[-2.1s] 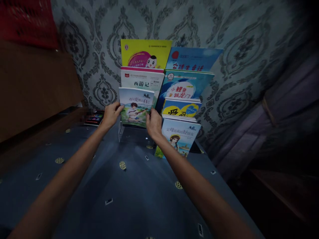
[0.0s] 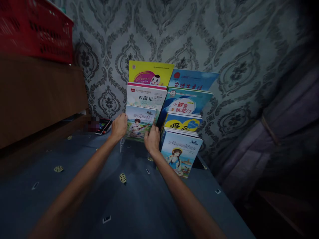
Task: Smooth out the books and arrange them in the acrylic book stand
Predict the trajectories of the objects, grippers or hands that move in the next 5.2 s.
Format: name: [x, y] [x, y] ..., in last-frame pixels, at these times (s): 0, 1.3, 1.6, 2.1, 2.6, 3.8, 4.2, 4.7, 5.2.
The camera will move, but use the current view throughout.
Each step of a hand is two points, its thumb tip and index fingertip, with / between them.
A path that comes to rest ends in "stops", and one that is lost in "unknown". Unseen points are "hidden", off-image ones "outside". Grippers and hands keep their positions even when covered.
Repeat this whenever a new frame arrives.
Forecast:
left hand: [126, 117]/[127, 120] [124, 120]/[126, 119] [124, 120]/[126, 120] [126, 119]/[126, 120] [125, 116]/[126, 119] [131, 117]/[136, 107] [131, 117]/[138, 106] [132, 116]/[134, 103] [126, 124]/[125, 118]
right hand: [148, 132]/[149, 126] [148, 131]/[152, 119] [148, 132]/[151, 121] [147, 133]/[151, 121] [147, 132]/[152, 121] [138, 142]/[134, 132] [134, 160]/[127, 152] [142, 151]/[141, 140] [144, 136]/[151, 126]

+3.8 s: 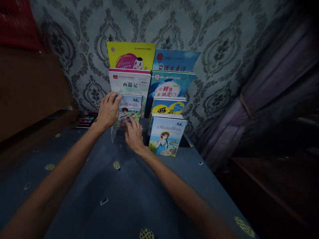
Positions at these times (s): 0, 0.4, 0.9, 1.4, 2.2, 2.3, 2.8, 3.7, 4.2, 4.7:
left hand: [117, 106]/[122, 96] [118, 106]/[123, 95] [119, 105]/[119, 91] [114, 114]/[113, 108] [114, 115]/[114, 114] [114, 116]/[114, 114] [114, 117]/[114, 115] [113, 118]/[113, 114] [105, 128]/[106, 123] [88, 129]/[90, 123]
right hand: [128, 131]/[123, 121] [126, 148]/[118, 141] [133, 139]/[131, 128] [134, 124]/[140, 113] [135, 124]/[139, 114] [136, 125]/[139, 114] [136, 125]/[140, 114] [136, 127]/[140, 115] [126, 151]/[122, 141] [120, 168]/[112, 169]

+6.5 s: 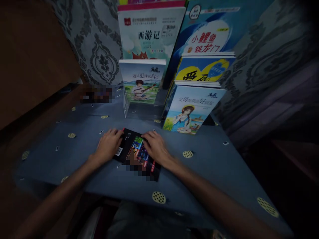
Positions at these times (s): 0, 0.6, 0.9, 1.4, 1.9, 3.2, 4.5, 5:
red and black folk culture book: [137, 153] [137, 158] [140, 157] [142, 158] [139, 158] [133, 153] [129, 152] [133, 159]
left hand: [121, 138]/[124, 135] [126, 139]/[129, 130] [127, 138]/[130, 131] [162, 166]/[163, 152] [140, 155]/[143, 145] [132, 157]/[145, 153] [132, 182]/[140, 170] [109, 153]/[121, 148]
right hand: [144, 140]/[139, 137] [142, 149]/[137, 143] [153, 151]/[146, 148] [165, 139]/[158, 131] [151, 165]/[148, 143] [155, 150]/[146, 143] [138, 145]/[134, 139] [144, 153]/[144, 151]

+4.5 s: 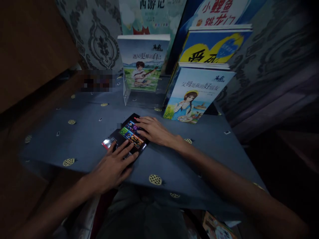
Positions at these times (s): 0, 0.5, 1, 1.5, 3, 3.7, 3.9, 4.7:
red and black folk culture book: [127, 137] [131, 144] [124, 145] [122, 145] [124, 150] [121, 119] [126, 127] [133, 148]
left hand: [130, 166]/[138, 154] [108, 138]/[120, 134] [126, 139]/[125, 130] [122, 135]/[125, 128] [119, 179]/[130, 172] [98, 98]/[95, 107] [110, 97]/[103, 106] [138, 112]/[141, 112]
right hand: [137, 131]/[133, 126] [143, 139]/[143, 138] [133, 137]/[132, 125] [127, 130]/[116, 121] [149, 152]/[145, 143] [148, 120]/[147, 124] [150, 123]/[150, 131] [146, 138]/[151, 133]

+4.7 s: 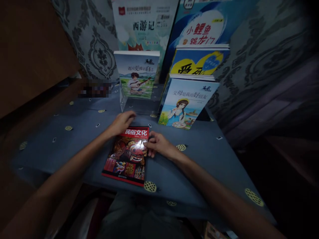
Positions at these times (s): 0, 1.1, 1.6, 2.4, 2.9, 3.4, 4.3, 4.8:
red and black folk culture book: [128, 154] [128, 152] [126, 151] [129, 151] [134, 152] [135, 152] [129, 152] [129, 152]
left hand: [134, 118]/[137, 118] [120, 135]/[123, 130] [123, 142]/[127, 134] [146, 160]/[140, 155] [138, 154]/[136, 150] [141, 156]/[137, 152] [117, 140]/[119, 135] [117, 140]/[118, 138]
right hand: [141, 143]/[147, 139] [146, 142]/[142, 132] [142, 139]/[138, 131] [154, 130]/[149, 129] [152, 130]/[150, 127] [151, 129]/[150, 128] [138, 144]/[137, 143] [135, 155]/[141, 135]

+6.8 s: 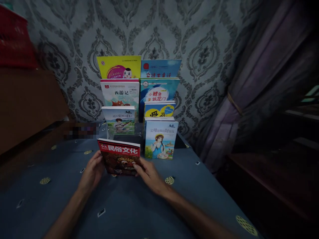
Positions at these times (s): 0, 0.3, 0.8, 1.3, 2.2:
red and black folk culture book: [121, 159] [121, 158] [122, 157] [132, 137] [128, 84]
left hand: [105, 155]/[108, 152] [105, 156]/[109, 151] [106, 154]/[109, 149] [109, 130]/[110, 128] [113, 112]/[117, 108]
right hand: [133, 164]/[128, 163] [133, 164]/[130, 167] [136, 163]/[131, 165] [146, 145]/[140, 147] [140, 91]/[138, 93]

